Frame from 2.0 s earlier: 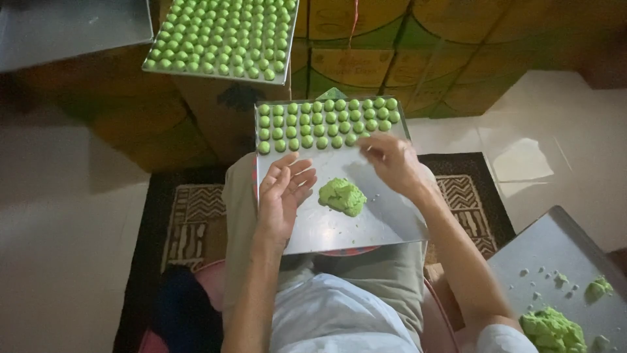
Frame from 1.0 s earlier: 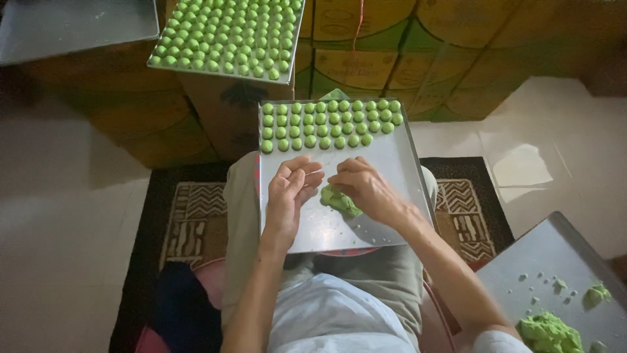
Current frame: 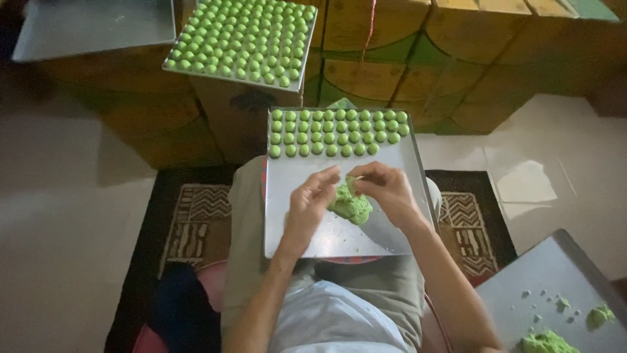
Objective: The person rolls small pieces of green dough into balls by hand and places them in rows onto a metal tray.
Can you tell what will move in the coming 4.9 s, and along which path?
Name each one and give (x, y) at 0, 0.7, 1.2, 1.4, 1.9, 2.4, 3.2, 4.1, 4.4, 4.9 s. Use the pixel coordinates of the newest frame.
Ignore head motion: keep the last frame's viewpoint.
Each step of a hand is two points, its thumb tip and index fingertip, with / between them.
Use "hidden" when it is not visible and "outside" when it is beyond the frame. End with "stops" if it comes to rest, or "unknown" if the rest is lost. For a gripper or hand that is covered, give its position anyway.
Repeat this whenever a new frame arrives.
small green dough ball: (351, 182) (341, 186) (341, 189) (346, 194) (342, 197) (342, 192) (344, 191) (346, 196) (347, 197) (340, 194)
left hand: (337, 187)/(340, 168) (344, 189)/(345, 174) (340, 189)/(350, 177) (343, 190)/(350, 186) (340, 189)/(352, 197) (339, 189)/(347, 183) (340, 189)/(347, 182) (346, 197)/(348, 175) (345, 198)/(344, 180) (335, 185)/(344, 178)
right hand: (351, 185)/(352, 173) (347, 192)/(344, 182) (349, 194)/(340, 187) (344, 200)/(340, 184) (343, 198)/(344, 190) (362, 186)/(358, 182) (348, 196)/(345, 183) (344, 200)/(344, 195) (352, 197)/(351, 193) (346, 200)/(350, 184)

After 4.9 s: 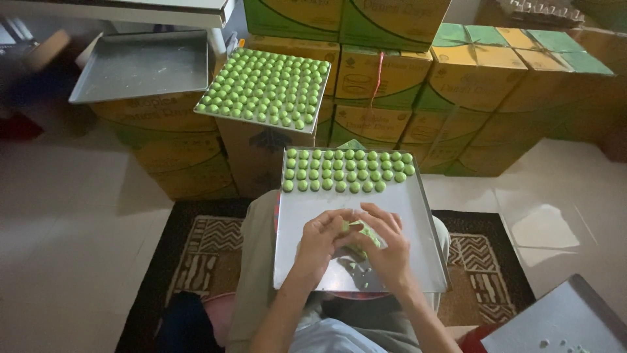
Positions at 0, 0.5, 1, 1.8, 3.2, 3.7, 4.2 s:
left hand: (342, 217)/(351, 211) (343, 218)/(357, 217) (310, 207)/(349, 198) (307, 204)/(352, 191) (302, 209)/(345, 199) (303, 212)/(337, 200) (308, 217)/(350, 207)
right hand: (352, 231)/(356, 216) (347, 234)/(348, 217) (342, 242)/(335, 224) (344, 270)/(333, 224) (337, 253)/(329, 226) (327, 263)/(311, 247) (331, 260)/(325, 234)

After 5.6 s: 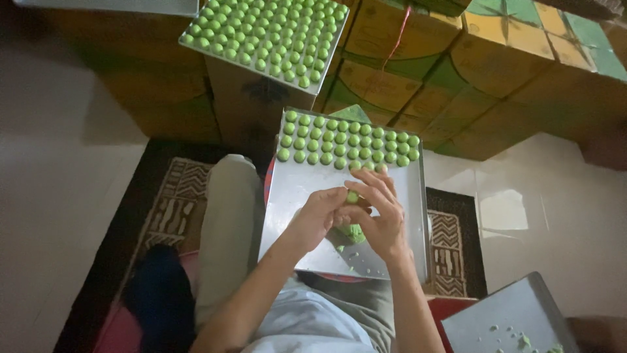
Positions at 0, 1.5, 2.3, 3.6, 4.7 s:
left hand: (346, 186)/(351, 208) (320, 159)/(360, 156) (316, 166)/(364, 159) (329, 168)/(372, 163) (332, 161)/(372, 162)
right hand: (339, 208)/(347, 184) (332, 238)/(325, 188) (338, 224)/(333, 191) (337, 224)/(327, 199) (347, 207)/(352, 184)

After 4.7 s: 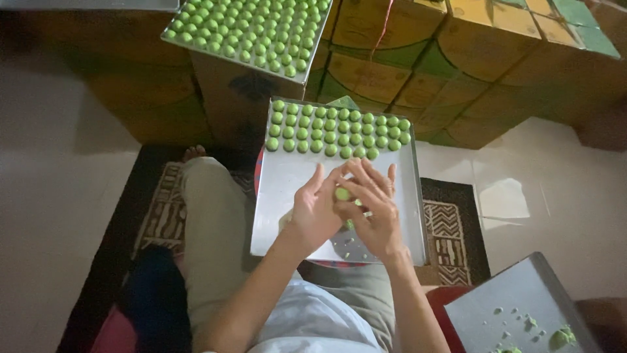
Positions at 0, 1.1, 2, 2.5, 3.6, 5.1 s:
small green dough ball: (342, 194) hidden (346, 195) (402, 160) (391, 157) (394, 150)
left hand: (317, 159)/(357, 157) (304, 163)/(338, 157) (339, 181)/(359, 195) (320, 177)/(341, 173) (311, 180)/(330, 175) (329, 190)/(334, 180)
right hand: (335, 204)/(338, 181) (310, 260)/(304, 206) (334, 203)/(342, 183) (393, 167)/(399, 153) (405, 165)/(393, 156) (342, 207)/(336, 199)

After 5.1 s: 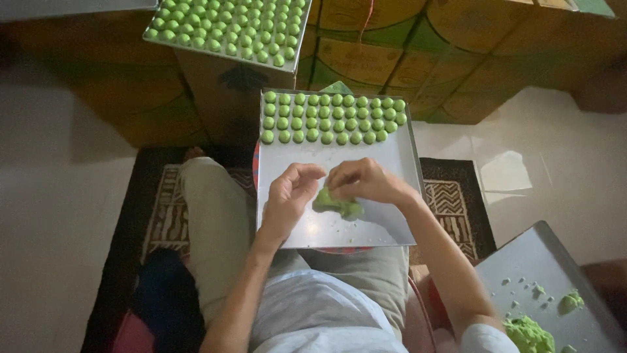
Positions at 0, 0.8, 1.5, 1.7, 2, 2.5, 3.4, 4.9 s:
small green dough piece: hidden (366, 183) (368, 180) (363, 179) (360, 191) (365, 183) (338, 185) (337, 191)
lump of green dough: (337, 203) (340, 192) (340, 191) (342, 190) (341, 190) (338, 189) (343, 191) (343, 191)
left hand: (318, 181)/(323, 170) (325, 186)/(333, 179) (324, 183)/(333, 175) (333, 182)/(342, 169) (327, 182)/(336, 176) (325, 178)/(336, 168) (332, 184)/(335, 179) (331, 183)/(339, 186)
right hand: (334, 197)/(328, 189) (368, 190)/(366, 174) (368, 188)/(368, 172) (361, 185)/(363, 174) (360, 194)/(355, 183) (364, 193)/(366, 173) (338, 194)/(339, 176) (330, 197)/(333, 178)

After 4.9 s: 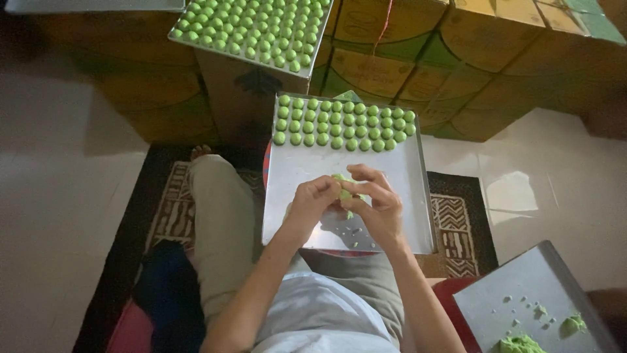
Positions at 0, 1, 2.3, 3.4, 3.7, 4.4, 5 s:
left hand: (340, 187)/(348, 191) (343, 191)/(350, 178) (342, 189)/(349, 185) (331, 171)/(368, 155) (318, 153)/(362, 143) (307, 148)/(348, 140) (307, 159)/(354, 152)
right hand: (339, 201)/(343, 182) (362, 188)/(355, 180) (337, 199)/(341, 183) (332, 217)/(316, 180) (329, 252)/(308, 197) (341, 240)/(312, 203) (337, 213)/(335, 184)

